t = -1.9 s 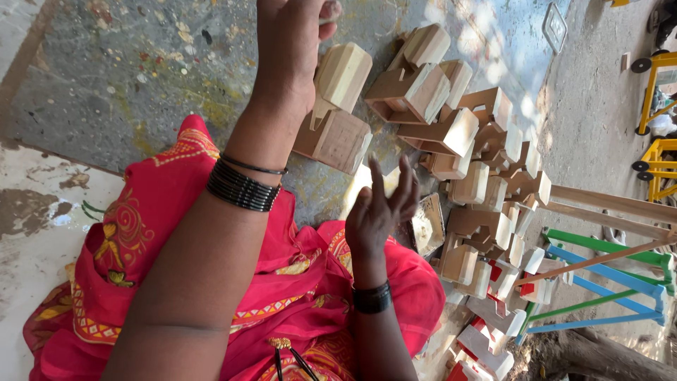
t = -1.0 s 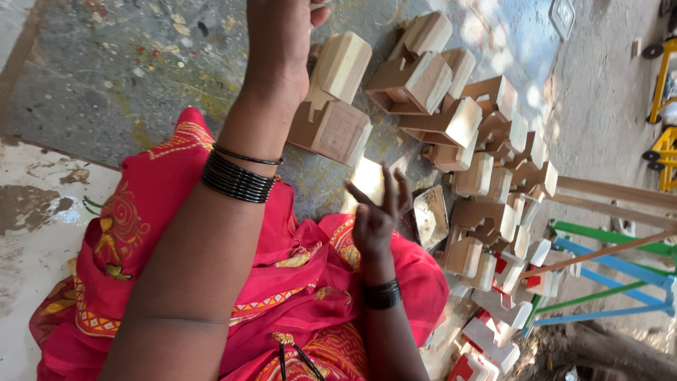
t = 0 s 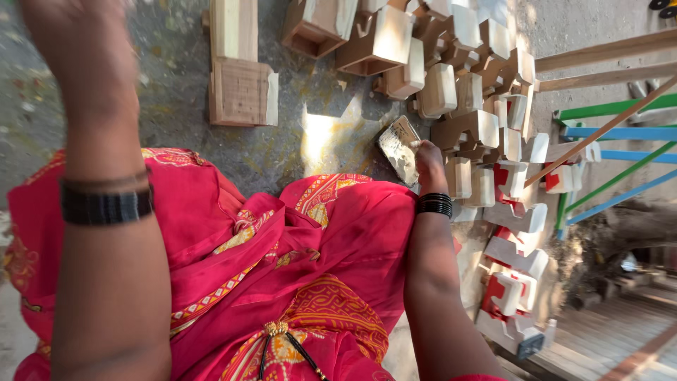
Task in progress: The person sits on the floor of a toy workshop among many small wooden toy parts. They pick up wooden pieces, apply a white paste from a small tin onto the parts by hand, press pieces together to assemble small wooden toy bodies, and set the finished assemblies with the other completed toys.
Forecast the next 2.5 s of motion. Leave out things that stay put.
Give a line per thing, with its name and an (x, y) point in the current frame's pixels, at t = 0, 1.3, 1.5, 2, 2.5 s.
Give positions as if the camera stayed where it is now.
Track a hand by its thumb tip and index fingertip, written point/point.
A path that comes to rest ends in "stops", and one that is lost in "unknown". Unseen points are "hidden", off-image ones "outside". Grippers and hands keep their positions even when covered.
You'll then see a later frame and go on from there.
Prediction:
left hand: outside outside/(198, 1) outside outside outside
right hand: (416, 151)/(408, 139) (302, 131)/(288, 98) (270, 116)/(242, 83) (258, 102)/(225, 72) (257, 102)/(230, 86)

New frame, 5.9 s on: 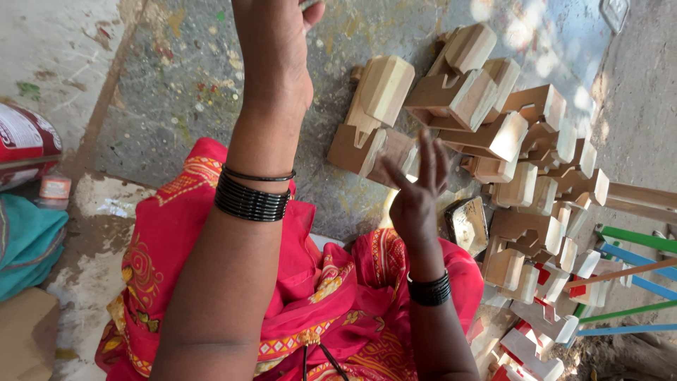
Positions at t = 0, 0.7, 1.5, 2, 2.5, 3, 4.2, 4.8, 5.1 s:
wooden toy vehicle body: (373, 123) (373, 123) (373, 123) (384, 143) (355, 140) (372, 152) (392, 153) (398, 152) (398, 152)
left hand: outside outside (325, 189)/(352, 119) (381, 198)/(400, 157) (367, 148)/(362, 129) (393, 156)/(378, 141) (405, 146)/(389, 132) (413, 145)/(392, 137) (413, 144)/(393, 139)
right hand: (406, 189)/(380, 166) (412, 163)/(389, 133) (491, 253)/(511, 242) (473, 250)/(489, 236) (479, 254)/(485, 232) (465, 252)/(456, 231) (441, 176)/(463, 148) (448, 193)/(471, 152) (455, 189)/(470, 149)

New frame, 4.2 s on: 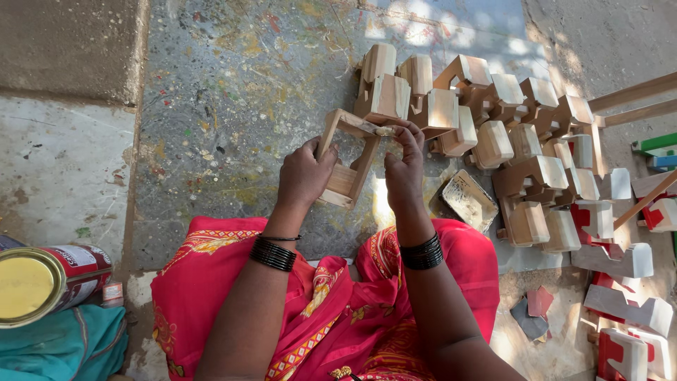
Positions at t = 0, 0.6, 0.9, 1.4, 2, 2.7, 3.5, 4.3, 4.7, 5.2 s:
wooden toy vehicle body: (345, 160) (348, 157) (348, 157) (352, 157) (349, 155) (351, 154) (360, 153) stops
right hand: (388, 158)/(389, 129) (393, 167)/(386, 126) (398, 161)/(385, 125) (405, 162)/(396, 136) (356, 135)/(360, 105) (358, 135)/(353, 116) (395, 149)/(398, 123) (385, 154)/(390, 128) (395, 144)/(399, 121) (382, 125)/(388, 98)

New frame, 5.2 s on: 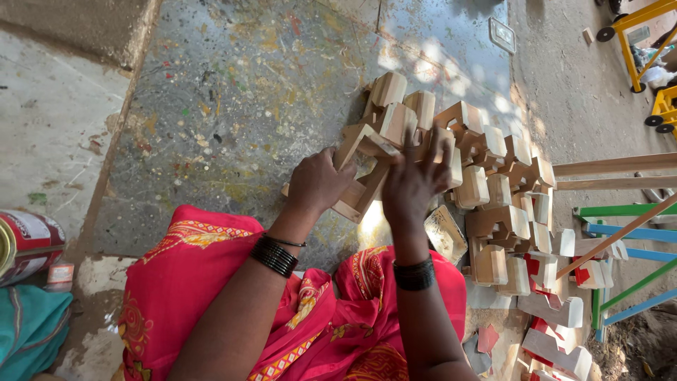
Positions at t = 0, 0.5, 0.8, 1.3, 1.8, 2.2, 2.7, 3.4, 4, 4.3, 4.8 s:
wooden toy vehicle body: (360, 174) (352, 166) (352, 167) (348, 166) (343, 161) (341, 163) (343, 173) (369, 173) (363, 159) stops
left hand: (354, 164)/(337, 155) (342, 157)/(328, 154) (342, 161)/(329, 158) (341, 161)/(326, 159) (337, 157)/(321, 154) (334, 160)/(318, 158) (344, 166)/(324, 165) (365, 165)/(347, 168) (362, 153)/(341, 154) stops
right hand: (395, 155)/(403, 130) (415, 234)/(379, 211) (386, 242)/(363, 213) (364, 227)/(383, 205) (364, 229)/(384, 202) (427, 227)/(429, 208) (449, 259)/(437, 240) (423, 237)/(426, 221) (371, 227)/(353, 205) (370, 223)/(350, 203) (371, 218)/(350, 203)

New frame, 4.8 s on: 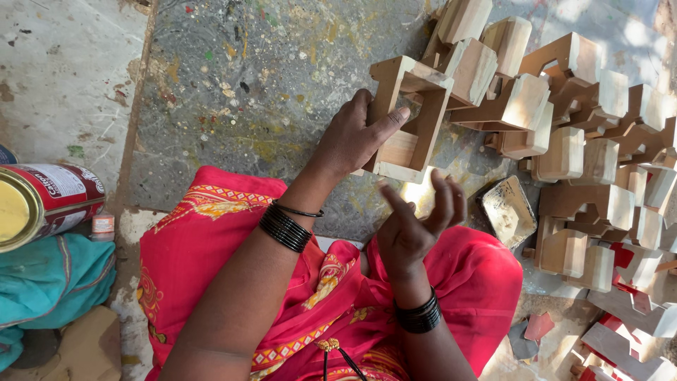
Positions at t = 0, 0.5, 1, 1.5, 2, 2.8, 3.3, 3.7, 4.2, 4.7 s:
wooden toy vehicle body: (408, 120) (405, 119) (405, 120) (394, 114) (394, 109) (385, 142) (376, 142) (380, 169) (372, 188) (373, 183)
left hand: (404, 112)/(379, 109) (404, 112)/(380, 110) (405, 112)/(378, 113) (393, 106)/(371, 110) (378, 164)/(365, 113) (378, 163)/(378, 148) (373, 153)/(373, 138) (379, 169)/(376, 160) (372, 182)/(374, 172) (373, 177)/(375, 169)
right hand: (409, 199)/(384, 180) (411, 206)/(384, 182) (416, 196)/(391, 172) (425, 205)/(471, 169) (414, 190)/(466, 154) (514, 238)/(502, 214) (522, 225)/(522, 214) (553, 237)/(568, 222) (524, 186)/(484, 145) (491, 198)/(471, 149)

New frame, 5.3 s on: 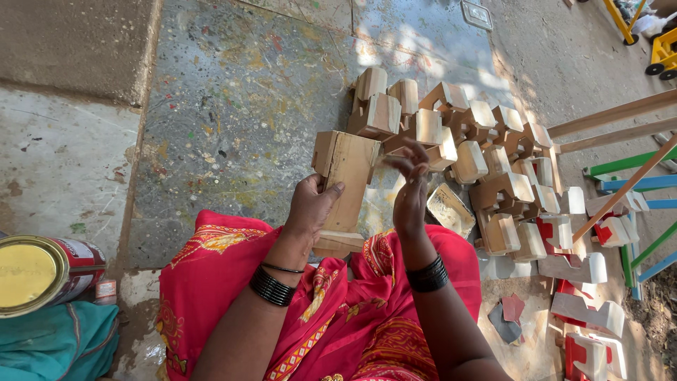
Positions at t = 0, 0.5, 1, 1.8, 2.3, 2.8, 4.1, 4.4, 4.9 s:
wooden toy vehicle body: (343, 190) (343, 188) (343, 187) (344, 189) (344, 189) (328, 192) (351, 196) (345, 192) (344, 189)
left hand: (342, 184)/(342, 180) (341, 182)/(341, 179) (340, 181)/(341, 177) (341, 182)/(341, 178) (340, 183)/(341, 178) (325, 187)/(324, 184) (349, 191)/(349, 187) (349, 189)/(344, 186) (347, 186)/(340, 182)
right hand: (426, 165)/(402, 141) (413, 182)/(377, 167) (389, 191)/(370, 174) (415, 156)/(391, 136) (413, 166)/(381, 154) (461, 212)/(455, 201) (392, 171)/(377, 149) (377, 170)/(356, 144) (386, 166)/(355, 133)

